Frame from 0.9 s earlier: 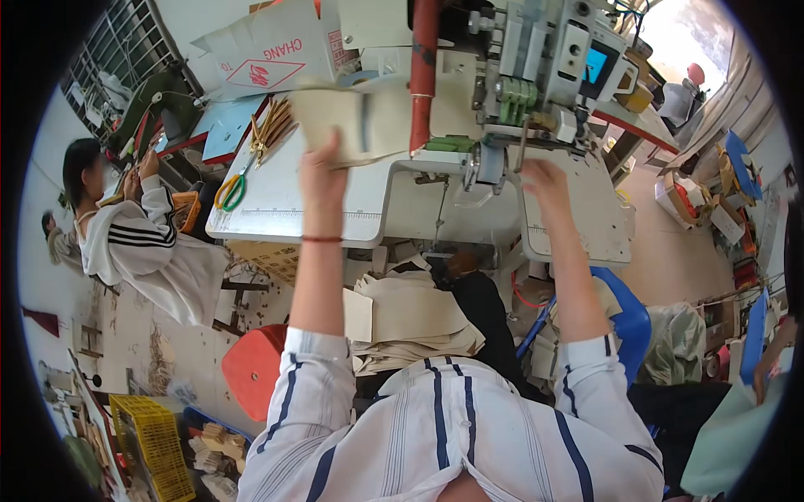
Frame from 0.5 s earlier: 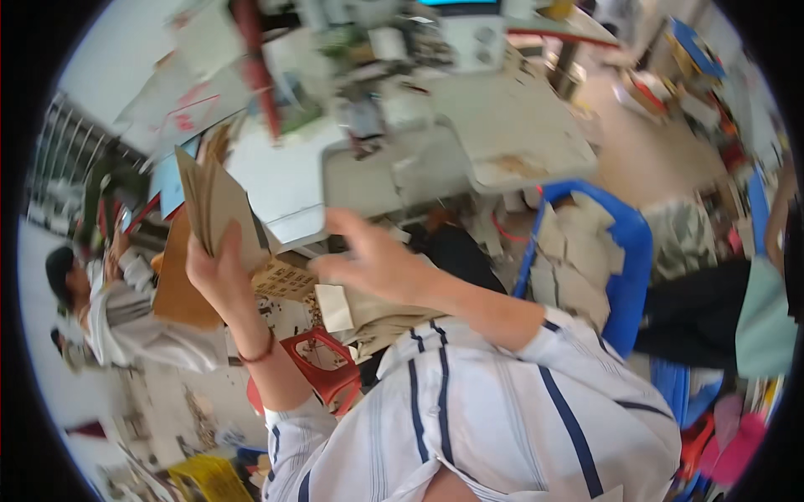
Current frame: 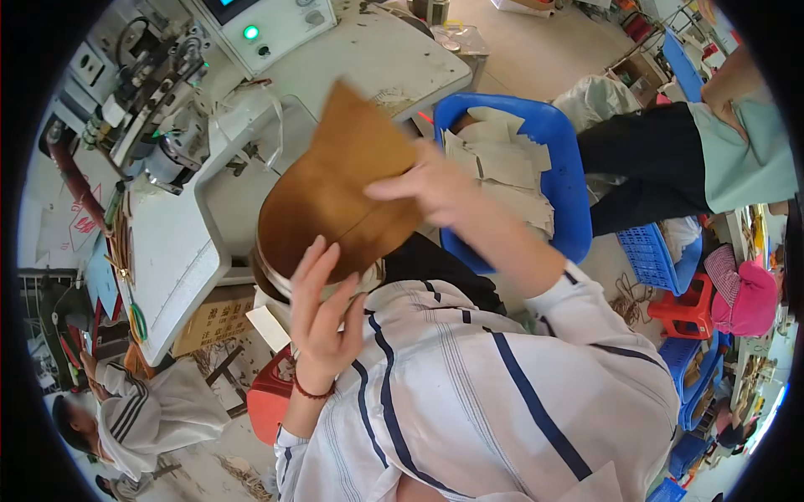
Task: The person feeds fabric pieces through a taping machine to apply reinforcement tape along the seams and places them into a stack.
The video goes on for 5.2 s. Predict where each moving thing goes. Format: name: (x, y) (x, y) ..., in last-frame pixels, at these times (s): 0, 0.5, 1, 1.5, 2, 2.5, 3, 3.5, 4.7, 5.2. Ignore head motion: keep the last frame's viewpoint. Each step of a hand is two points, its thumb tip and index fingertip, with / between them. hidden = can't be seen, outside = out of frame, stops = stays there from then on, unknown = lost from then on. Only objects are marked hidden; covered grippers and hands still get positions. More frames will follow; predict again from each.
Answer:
bundle of taped beige and brown fabric pieces: (337, 195) (592, 110) hidden hidden hidden hidden hidden hidden hidden hidden
seamed beige fabric piece with brown underside: (312, 286) (312, 286) (310, 280) (301, 287) (303, 291) (288, 270) (226, 158) (239, 106) hidden hidden
seamed beige fabric piece with brown underside: hidden hidden hidden hidden hidden hidden (256, 301) (256, 301) (236, 314) (171, 214)
left hand: (352, 290)/(348, 274) (274, 262)/(273, 257) (269, 295)/(266, 289) (281, 307)/(275, 310) (282, 308)/(279, 309) (235, 293)/(231, 291) (135, 200)/(142, 185) (134, 145)/(140, 142) (283, 321)/(277, 322) (166, 206)/(167, 210)
right hand: (372, 191)/(355, 162) (592, 121)/(592, 112) (344, 220)/(344, 214) (313, 286)/(301, 276) (315, 287)/(298, 273) (282, 228)/(279, 224) (215, 93)/(213, 101) (246, 73)/(243, 68) (307, 292)/(297, 285) (238, 109)/(235, 110)

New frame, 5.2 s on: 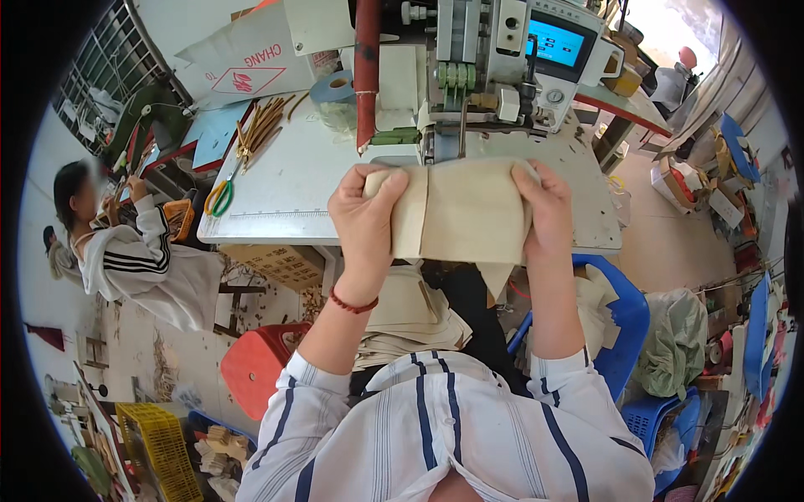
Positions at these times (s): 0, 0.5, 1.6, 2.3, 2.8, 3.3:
seamed beige fabric piece with brown underside: (452, 211) (466, 174) hidden hidden hidden hidden
left hand: (403, 177)/(396, 179) (409, 121)/(405, 123) (385, 297)/(377, 285) (400, 309)/(394, 298) (400, 311)/(394, 299) (371, 292)/(367, 280)
right hand: (510, 172)/(500, 166) (517, 138)/(504, 132) (588, 66)/(582, 74) unknown

